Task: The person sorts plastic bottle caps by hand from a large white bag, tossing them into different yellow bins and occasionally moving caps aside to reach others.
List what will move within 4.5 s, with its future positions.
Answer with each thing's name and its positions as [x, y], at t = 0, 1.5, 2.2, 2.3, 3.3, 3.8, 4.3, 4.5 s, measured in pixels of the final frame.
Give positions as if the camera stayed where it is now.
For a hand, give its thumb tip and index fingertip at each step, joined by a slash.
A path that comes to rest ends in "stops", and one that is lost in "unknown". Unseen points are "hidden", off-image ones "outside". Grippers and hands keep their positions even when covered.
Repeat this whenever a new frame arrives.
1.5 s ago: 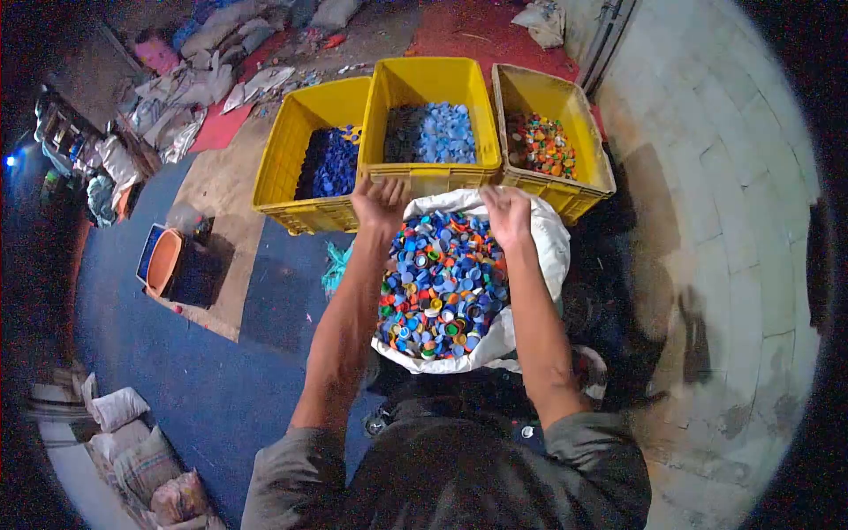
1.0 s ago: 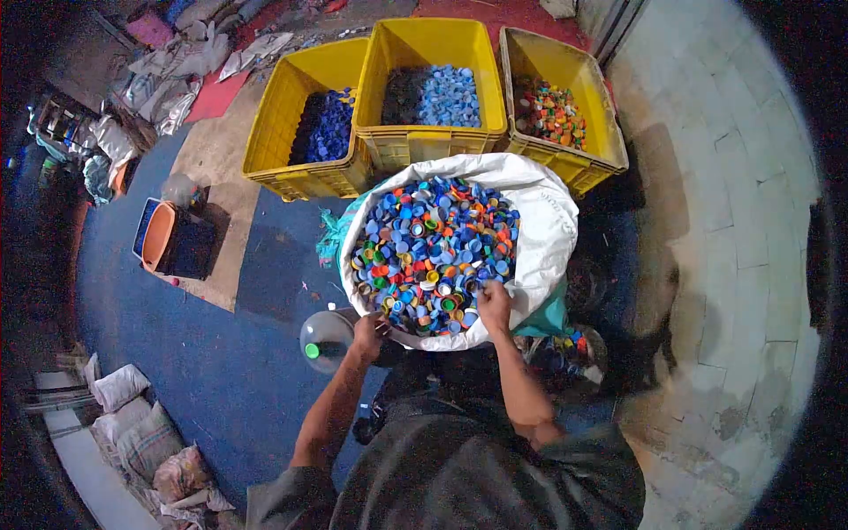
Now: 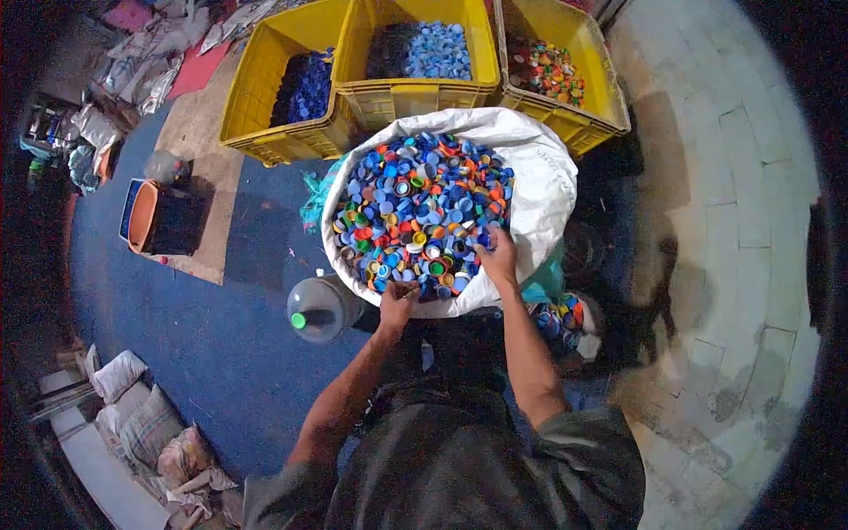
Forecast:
handful of dark blue bottle caps: [485, 240] [443, 216] [420, 213] [429, 217] [461, 252] [426, 263] hidden hidden
handful of dark blue bottle caps: hidden [396, 278] [372, 279] [375, 261] [399, 212] [360, 258] hidden hidden
left hand: [415, 289]/[411, 286] [390, 267]/[398, 265] [376, 269]/[373, 275] [387, 252]/[379, 253] [409, 210]/[383, 203] [350, 241]/[361, 241] [211, 121]/[242, 116] [235, 153]/[247, 157]
right hand: [478, 246]/[489, 226] [430, 221]/[438, 203] [412, 219]/[420, 195] [418, 224]/[429, 199] [444, 254]/[461, 230] [434, 247]/[419, 245] [303, 98]/[302, 109] [346, 107]/[345, 102]

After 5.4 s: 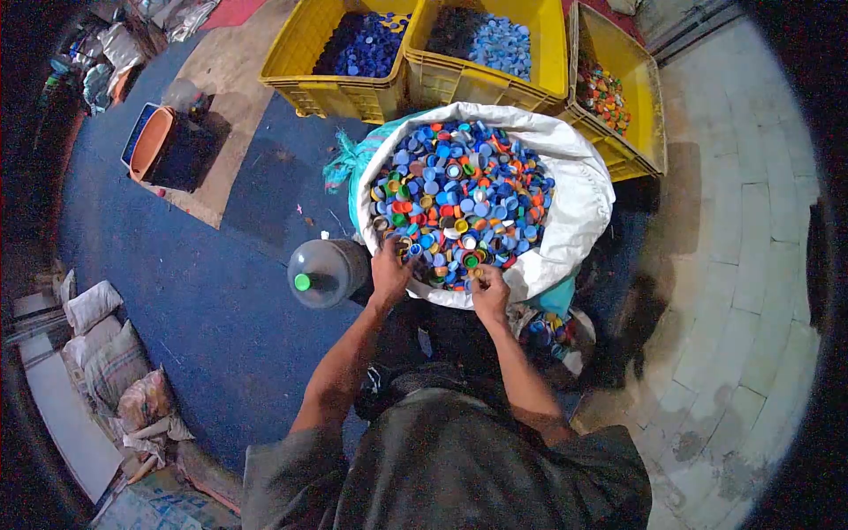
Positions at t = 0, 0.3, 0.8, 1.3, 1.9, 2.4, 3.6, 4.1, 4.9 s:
handful of white bottle caps: hidden hidden [401, 243] [372, 285] [408, 288] hidden [418, 258] [409, 247] [513, 236]
handful of white bottle caps: hidden hidden hidden hidden hidden [494, 264] [485, 252] [478, 246] [531, 278]
left hand: [415, 258]/[399, 239] [418, 262]/[407, 232] [406, 245]/[401, 240] [367, 269]/[374, 271] [415, 286]/[414, 284] [431, 284]/[427, 277] [406, 249]/[426, 250] [392, 236]/[414, 237] [509, 219]/[527, 233]
right hand: [472, 278]/[479, 270] [475, 282]/[482, 271] [462, 286]/[469, 273] [416, 279]/[422, 271] [446, 264]/[452, 256] [499, 266]/[500, 263] [475, 250]/[487, 244] [474, 243]/[481, 240] [546, 278]/[537, 264]

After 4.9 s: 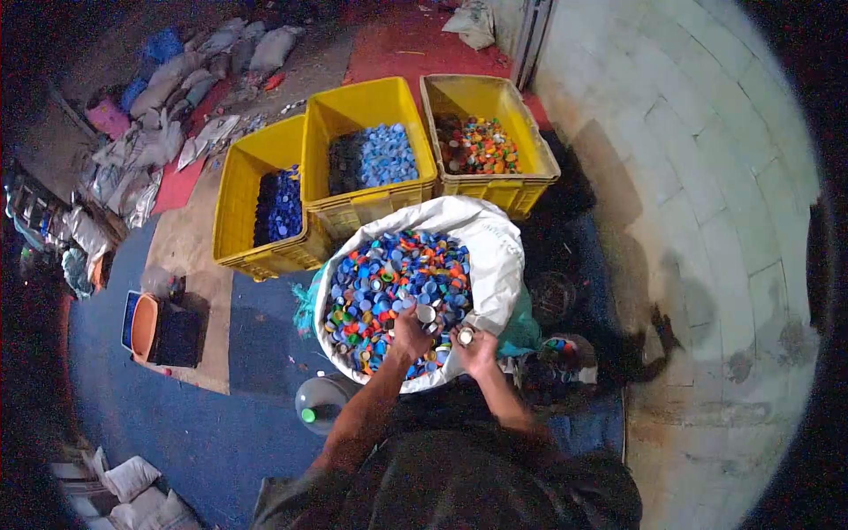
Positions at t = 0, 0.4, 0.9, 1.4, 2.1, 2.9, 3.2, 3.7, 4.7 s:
handful of white bottle caps: hidden hidden hidden hidden hidden [397, 344] [401, 355] [402, 344] [439, 303]
left hand: [415, 303]/[433, 306] [452, 205]/[472, 208] [363, 245]/[366, 257] [365, 362]/[370, 359] [357, 376]/[360, 375] [342, 355]/[328, 344] [343, 350]/[328, 338] [339, 348]/[341, 338] [376, 354]/[379, 354]
right hand: [477, 329]/[466, 323] [524, 237]/[512, 226] [488, 273]/[490, 269] [444, 324]/[448, 316] [384, 332]/[398, 323] [403, 333]/[394, 334] [403, 342]/[400, 343] [405, 332]/[401, 333] [430, 308]/[440, 299]

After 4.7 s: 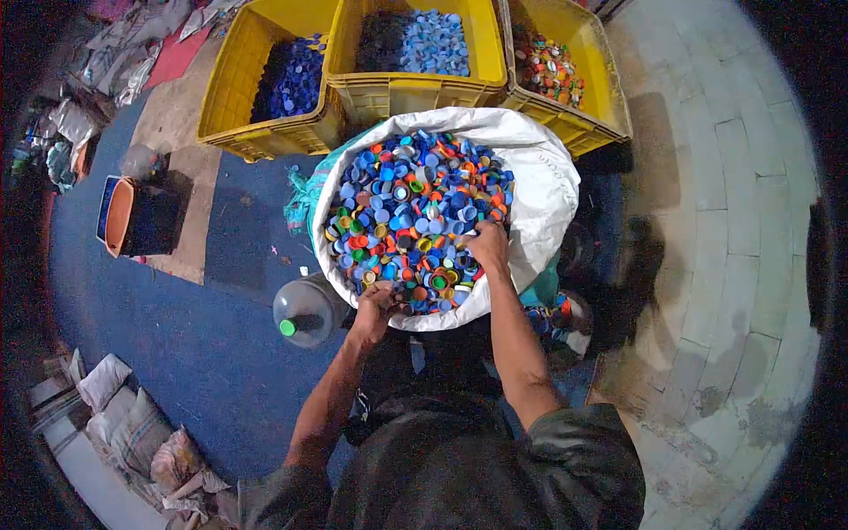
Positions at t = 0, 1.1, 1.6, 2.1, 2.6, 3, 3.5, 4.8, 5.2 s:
handful of white bottle caps: [474, 236] [473, 259] [473, 273] [475, 267] [477, 307] [477, 293] [487, 277] hidden hidden
left hand: [388, 286]/[392, 287] [411, 282]/[412, 285] [382, 252]/[381, 262] [379, 168]/[371, 170] [395, 153]/[386, 147] [400, 160]/[390, 155] [408, 212]/[413, 211] [348, 285]/[353, 287] [347, 319]/[350, 323]
right hand: [463, 239]/[477, 231] [476, 234]/[468, 240] [476, 248]/[473, 252] [469, 243]/[468, 243] [472, 290]/[471, 289] [472, 277]/[470, 276] [504, 269]/[488, 253] [442, 302]/[447, 300] [416, 299]/[423, 295]

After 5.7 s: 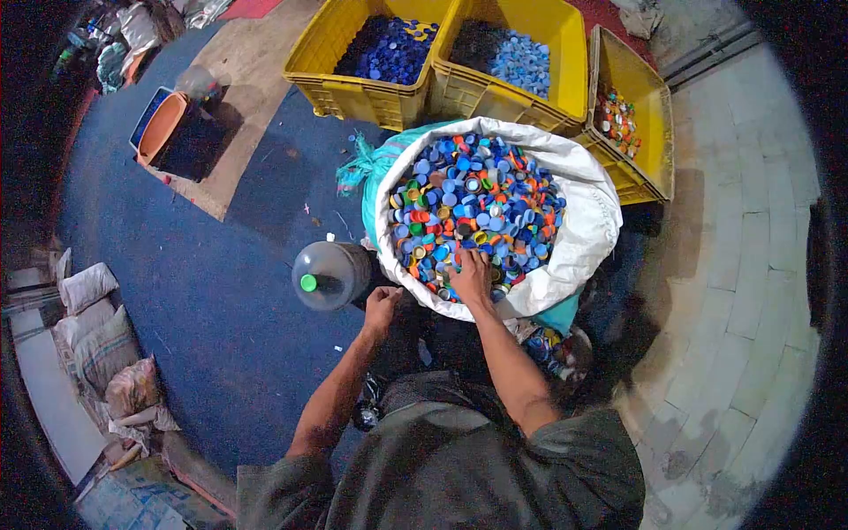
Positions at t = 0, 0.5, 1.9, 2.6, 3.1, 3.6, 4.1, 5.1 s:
handful of light blue bottle caps: hidden hidden [506, 247] [504, 226] [537, 277] [545, 273] [545, 244] [530, 257]
handful of light blue bottle caps: hidden hidden hidden hidden [474, 217] [483, 218] [475, 219] [466, 258]
left hand: [400, 288]/[396, 294] [438, 259]/[446, 258] [429, 250]/[434, 247] [436, 266]/[438, 269] [480, 224]/[477, 210] [480, 228]/[487, 207] [484, 224]/[481, 216] [469, 247]/[480, 240]
right hand: [452, 268]/[461, 254] [437, 276]/[451, 260] [499, 246]/[511, 237] [500, 230]/[513, 212] [555, 272]/[545, 268] [560, 263]/[551, 262] [535, 238]/[545, 230] [544, 251]/[533, 243]

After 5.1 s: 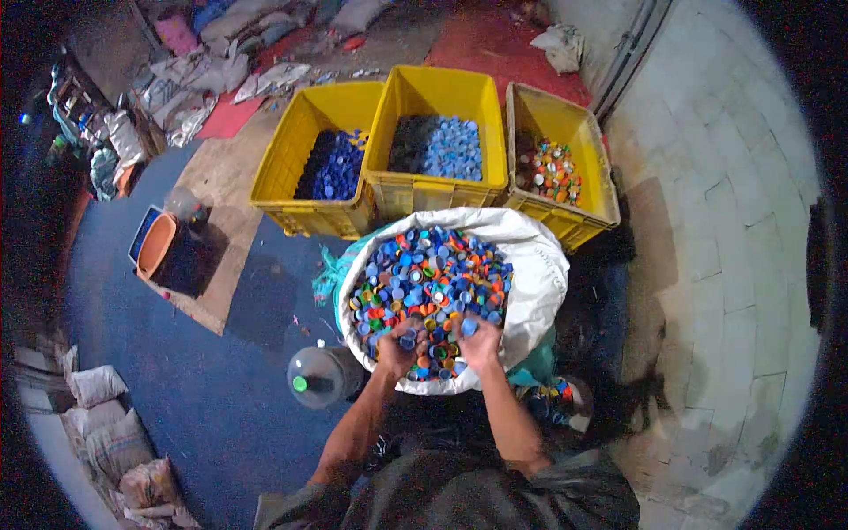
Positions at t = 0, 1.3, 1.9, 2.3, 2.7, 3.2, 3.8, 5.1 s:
green bottle cap: hidden hidden hidden hidden hidden [383, 320] [414, 349] [323, 364]
left hand: [407, 329]/[416, 322] [194, 490]/[223, 491] [200, 438]/[215, 429] [305, 386]/[315, 388] [324, 380]/[332, 381] [351, 360]/[349, 361] [372, 335]/[363, 324] [318, 346]/[321, 348]
right hand: [480, 317]/[469, 313] [444, 349]/[446, 336] [386, 340]/[392, 333] [365, 327]/[367, 314] [368, 328]/[372, 316] [376, 319]/[384, 316] [427, 338]/[419, 339] [367, 305]/[372, 289]

